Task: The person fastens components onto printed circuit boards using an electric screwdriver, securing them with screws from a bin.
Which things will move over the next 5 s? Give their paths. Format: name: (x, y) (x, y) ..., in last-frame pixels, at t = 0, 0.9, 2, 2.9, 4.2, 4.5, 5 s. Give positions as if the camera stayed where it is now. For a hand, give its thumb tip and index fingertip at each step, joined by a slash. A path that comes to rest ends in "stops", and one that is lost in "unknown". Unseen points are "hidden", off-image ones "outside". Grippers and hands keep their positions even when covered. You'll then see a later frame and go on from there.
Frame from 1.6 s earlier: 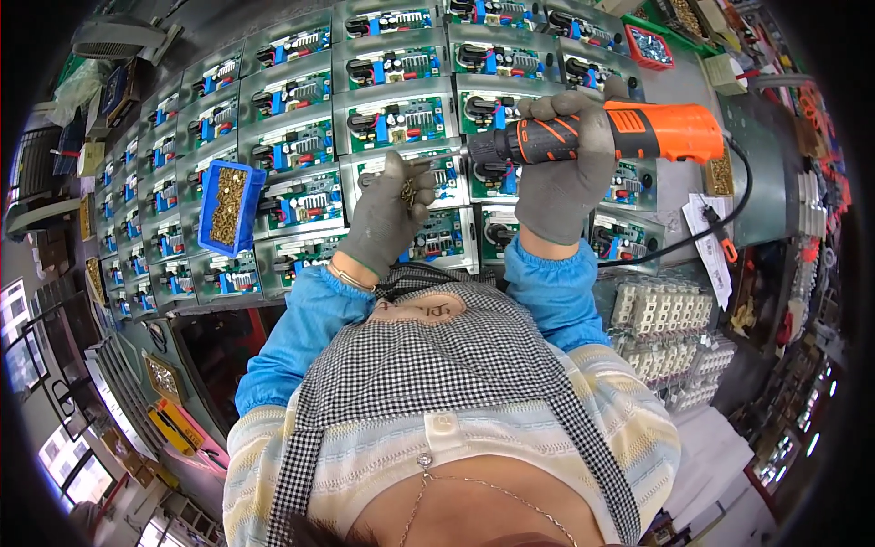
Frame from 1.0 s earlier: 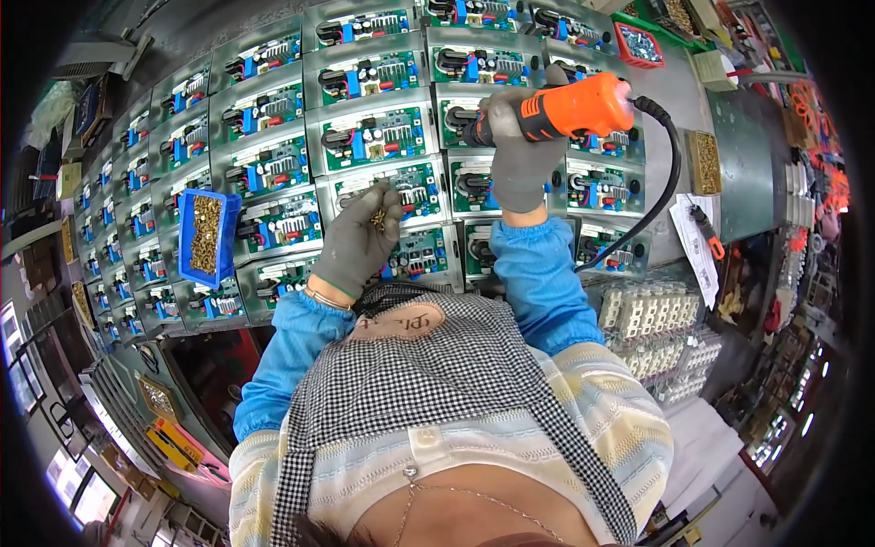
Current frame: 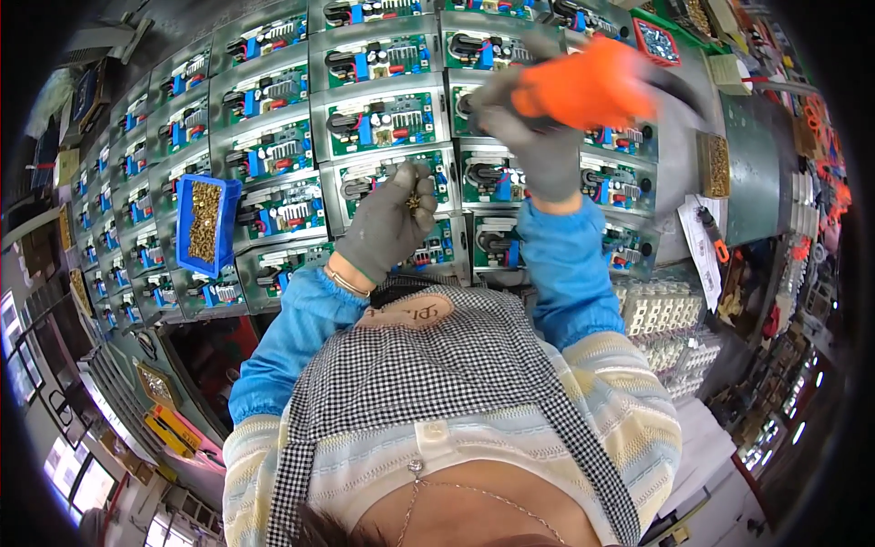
orange electric screwdriver: (563, 93) (633, 195) (540, 141) (630, 203) (538, 213) (635, 254) (652, 300)
handful of brass screws: (413, 202) (414, 215) (415, 209) (425, 219) (415, 224) (422, 235) (454, 250)
left hand: (404, 164)/(424, 169) (409, 172)/(432, 188) (410, 178)/(431, 175) (427, 177)/(441, 191) (411, 190)/(433, 193) (423, 196)/(440, 196) (458, 203)/(473, 226)
right hand: (495, 108)/(504, 84) (642, 199)/(650, 121) (465, 143)/(490, 119) (610, 200)/(643, 132) (465, 215)/(498, 159) (585, 259)/(630, 167) (646, 305)/(679, 242)

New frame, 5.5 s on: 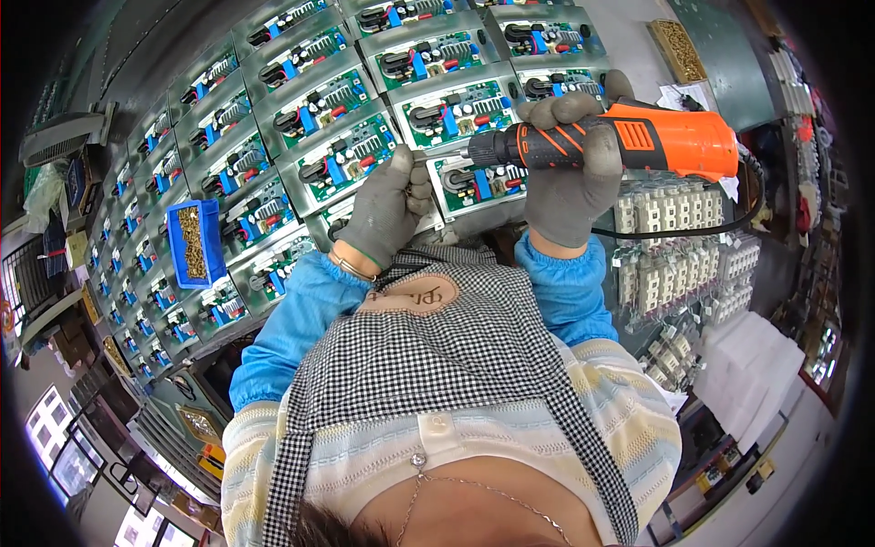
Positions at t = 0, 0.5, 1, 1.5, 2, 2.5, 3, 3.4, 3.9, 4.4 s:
orange electric screwdriver: (608, 142) (584, 123) (531, 136) (462, 121) (614, 143) (604, 135) (584, 182) (547, 196) (493, 233) (626, 154)
handful of brass screws: (407, 191) (398, 188) (398, 194) (395, 198) (416, 201) (415, 204) (406, 208) (402, 212) (398, 209) (403, 221)
left hand: (398, 146)/(422, 161) (386, 152)/(419, 162) (394, 163)/(416, 161) (392, 165)/(412, 170) (413, 160)/(435, 172) (412, 162)/(432, 179) (412, 186)/(429, 182) (399, 183)/(420, 180) (393, 176)/(414, 171) (384, 189)/(407, 190)
right hand: (605, 138)/(610, 76) (545, 113)/(551, 79) (463, 142)/(503, 84) (401, 168)/(409, 102) (603, 158)/(606, 60) (600, 129)/(602, 75) (528, 186)/(562, 128) (478, 208)/(512, 136) (441, 255)/(430, 194) (613, 170)/(602, 69)

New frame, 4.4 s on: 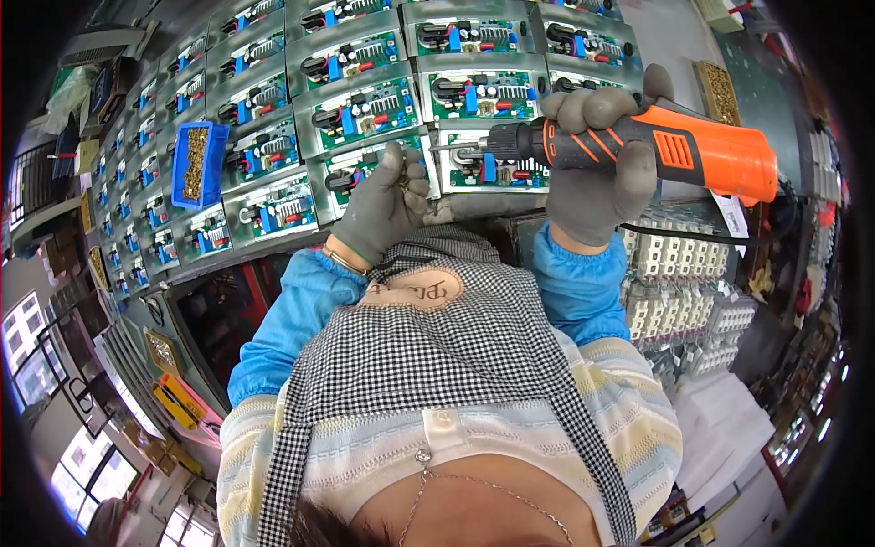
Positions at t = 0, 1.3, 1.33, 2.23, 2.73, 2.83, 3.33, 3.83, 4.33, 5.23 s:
orange electric screwdriver: (636, 146) (461, 220) (450, 227) (481, 129) (519, 140) (522, 160) (535, 218) (522, 234) (517, 220) (477, 191)
handful of brass screws: (402, 183) (319, 184) (311, 185) (322, 165) (319, 177) (317, 176) hidden hidden hidden hidden
left hand: (391, 148)/(413, 154) (311, 143)/(333, 151) (307, 145)/(331, 152) (323, 119)/(350, 129) (324, 145)/(349, 148) (324, 150)/(349, 142) (355, 185)/(353, 180) stops
right hand: (617, 155)/(626, 63) (451, 212)/(523, 149) (442, 226)/(520, 164) (460, 102)/(526, 69) (515, 119)/(566, 92) (524, 143)/(572, 109) (507, 193)/(579, 163) (473, 206)/(553, 177) (458, 190)/(530, 170) (411, 187)/(460, 138)

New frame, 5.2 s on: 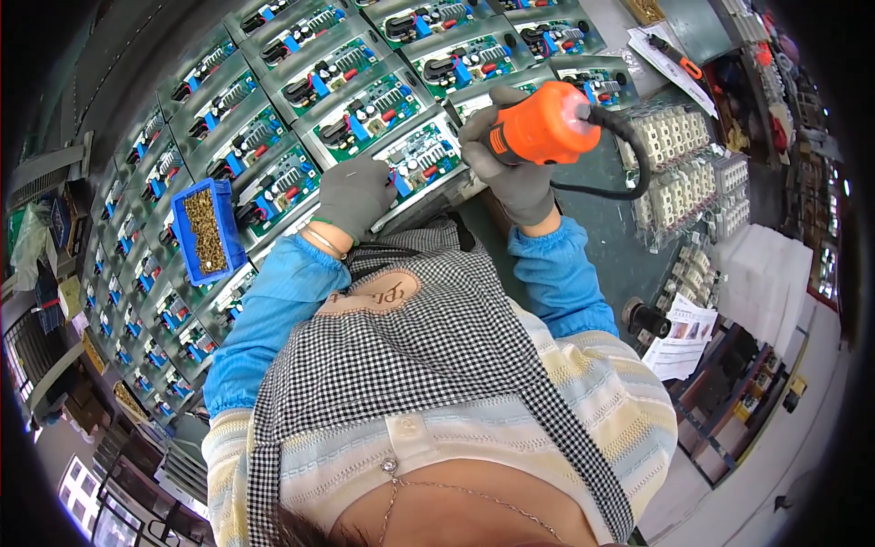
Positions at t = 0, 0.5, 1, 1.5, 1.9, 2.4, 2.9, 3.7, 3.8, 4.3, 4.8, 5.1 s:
orange electric screwdriver: (530, 130) (602, 104) (549, 75) (561, 83) (559, 83) (547, 89) (496, 63) (536, 48) (540, 50) (527, 42) stops
left hand: (389, 189)/(378, 185) (380, 150)/(399, 143) (390, 163)/(405, 146) (396, 163)/(397, 156) (399, 162)/(395, 154) (383, 154)/(396, 143) (383, 145)/(397, 142) (358, 130)/(388, 149) (361, 129)/(388, 145) (367, 123)/(384, 135) (383, 121)/(389, 127) (379, 113)/(381, 116)
right hand: (468, 150)/(498, 91) (571, 107)/(580, 31) (535, 70)/(541, 19) (557, 76)/(555, 30) (541, 71)/(552, 34) (484, 85)/(534, 43) (428, 94)/(451, 48) (533, 41)/outside (540, 38)/outside (523, 25)/(529, 2) (531, 15)/(527, 10) (533, 19)/(526, 13)

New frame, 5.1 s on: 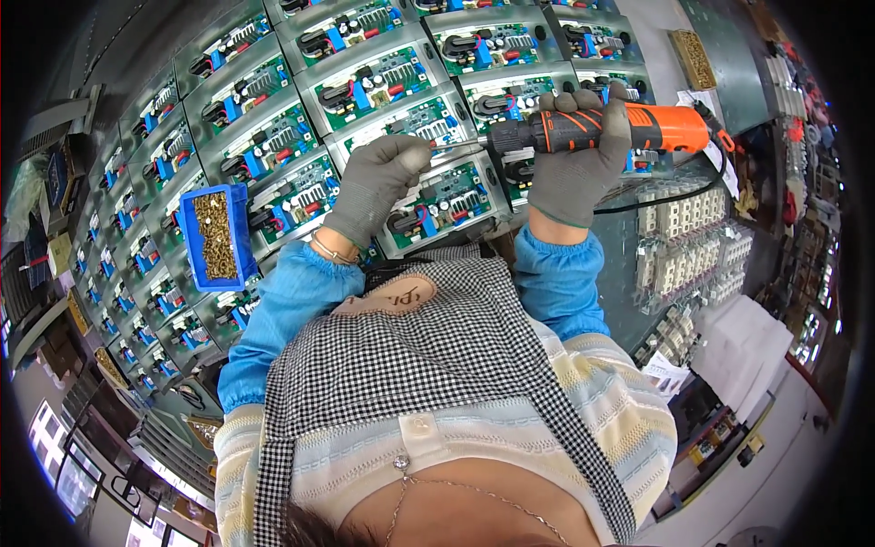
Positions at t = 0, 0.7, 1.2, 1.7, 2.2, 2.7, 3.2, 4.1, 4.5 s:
orange electric screwdriver: (602, 129) (587, 136) (585, 136) (512, 172) (538, 98) (621, 95) (584, 90) (585, 100) (590, 101)
left hand: (425, 151)/(424, 149) (377, 163)/(372, 151) (379, 163)/(373, 152) (378, 163)/(372, 152) (379, 162)/(374, 152) (371, 132)/(389, 115) (366, 124)/(396, 129) (374, 110)/(402, 128) (374, 115)/(398, 128)
right hand: (621, 110)/(610, 91) (538, 119)/(589, 86) (531, 121)/(583, 86) (471, 193)/(450, 112) (468, 141)/(479, 67) (612, 115)/(629, 7) (583, 87)/(597, 15) (591, 90)/(594, 34) (597, 93)/(604, 40)

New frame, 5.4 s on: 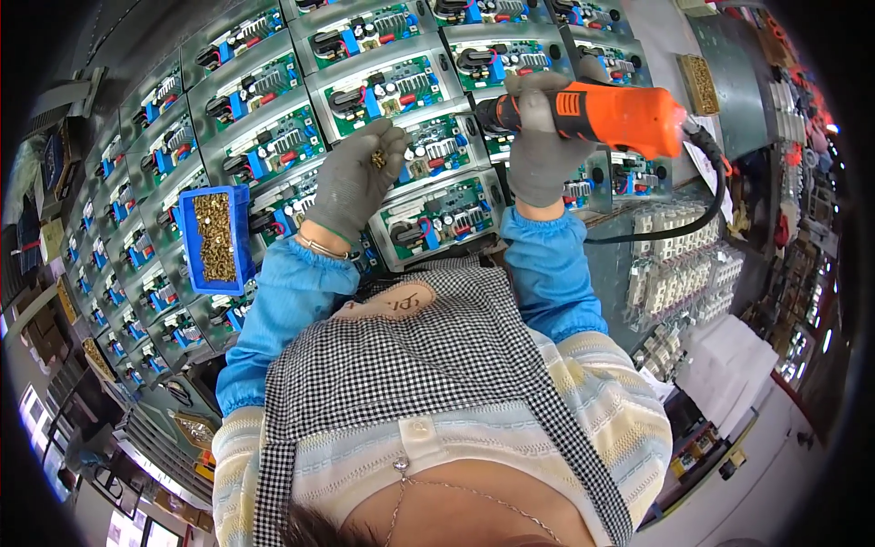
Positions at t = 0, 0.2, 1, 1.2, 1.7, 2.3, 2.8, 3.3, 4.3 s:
orange electric screwdriver: (581, 114) (572, 111) (536, 64) (606, 96) (596, 93) (564, 71) (565, 73) (526, 26) (582, 36)
handful of brass screws: (379, 160) (381, 165) (386, 164) (384, 167) (392, 164) hidden hidden hidden (363, 105)
left hand: (368, 132)/(387, 123) (374, 135)/(390, 129) (383, 125)/(398, 129) (378, 124)/(402, 132) (392, 123)/(415, 137) (363, 102)/(360, 94) (357, 105)/(355, 97) (356, 105)/(355, 97) (349, 69)/(378, 71)
right hand: (529, 93)/(581, 61) (510, 93)/(568, 62) (465, 90)/(499, 28) (572, 99)/(587, 13) (597, 76)/(598, 37) (501, 54)/(551, 23) (511, 56)/(561, 24) (453, 50)/(485, 3) (600, 27)/outside

